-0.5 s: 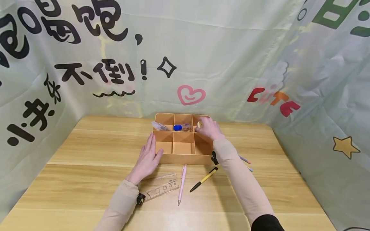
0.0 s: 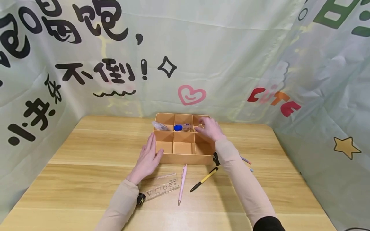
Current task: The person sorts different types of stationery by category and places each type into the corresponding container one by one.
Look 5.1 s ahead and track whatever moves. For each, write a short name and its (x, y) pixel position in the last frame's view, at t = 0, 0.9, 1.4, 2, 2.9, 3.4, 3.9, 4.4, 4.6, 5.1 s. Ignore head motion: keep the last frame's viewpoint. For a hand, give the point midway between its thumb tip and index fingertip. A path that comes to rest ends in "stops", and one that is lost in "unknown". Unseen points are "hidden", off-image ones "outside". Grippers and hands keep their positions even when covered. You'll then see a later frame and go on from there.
right hand: (200, 125) (206, 133) (208, 141) (210, 146) (206, 152) (206, 154) stops

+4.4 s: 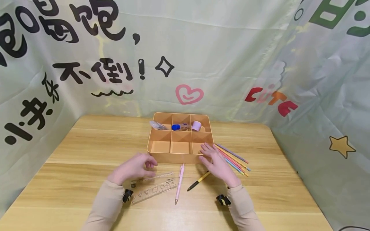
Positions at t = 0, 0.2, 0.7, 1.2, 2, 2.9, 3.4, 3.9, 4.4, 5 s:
plain clear ruler: (153, 180) (153, 180) (153, 180) (153, 179) (153, 179) (153, 177) (151, 174) (150, 170) (150, 163) (149, 159)
left hand: (159, 172) (161, 175) (159, 178) (159, 178) (159, 179) (156, 179) (155, 174) (154, 168) (160, 164) (160, 163)

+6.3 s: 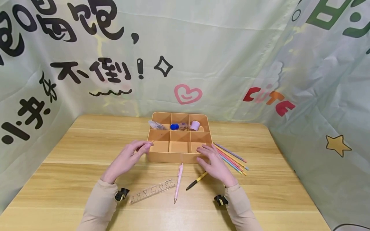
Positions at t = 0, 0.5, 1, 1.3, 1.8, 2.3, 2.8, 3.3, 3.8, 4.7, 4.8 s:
plain clear ruler: (146, 146) (143, 142) (141, 139) (138, 138) (135, 138) (137, 137) (138, 137) (139, 136) (139, 134) (144, 135) (144, 134)
left hand: (153, 146) (151, 145) (145, 143) (144, 140) (142, 134) (141, 133) (141, 133) (141, 133) (142, 133) (144, 134) (145, 135)

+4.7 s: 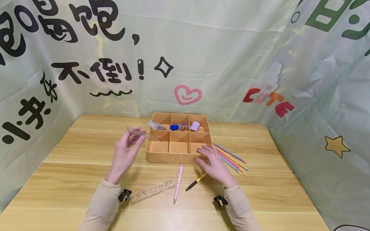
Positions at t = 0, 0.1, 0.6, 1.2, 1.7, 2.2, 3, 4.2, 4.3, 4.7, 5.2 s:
plain clear ruler: (144, 135) (145, 135) (148, 137) (148, 139) (149, 141) (149, 141) (148, 144) (154, 147) stops
left hand: (145, 134) (145, 135) (149, 138) (151, 141) (151, 142) (152, 143) (152, 144) (152, 146) stops

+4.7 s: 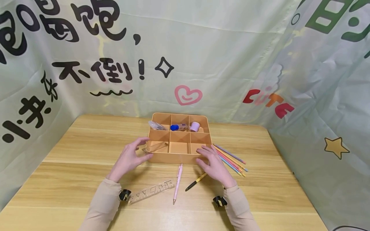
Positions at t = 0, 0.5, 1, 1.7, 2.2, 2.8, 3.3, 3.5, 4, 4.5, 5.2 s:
clear stencil ruler with shape cutouts: (151, 192) (151, 192) (151, 192) (151, 192) (151, 192) (151, 192) (151, 192) (151, 192) (151, 192) (153, 191) (150, 185)
left hand: (153, 148) (151, 148) (147, 147) (144, 150) (145, 154) (146, 158) (149, 169) (151, 175) (160, 185) (161, 189) (156, 185)

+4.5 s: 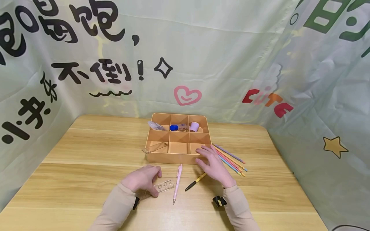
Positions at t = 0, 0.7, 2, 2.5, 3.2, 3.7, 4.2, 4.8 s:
clear stencil ruler with shape cutouts: (152, 191) (149, 185) (147, 180) (145, 176) (145, 175) (143, 171) (145, 170) (147, 168)
left hand: (161, 189) (156, 185) (151, 180) (154, 177) (153, 177) (150, 176) (153, 173) (155, 168)

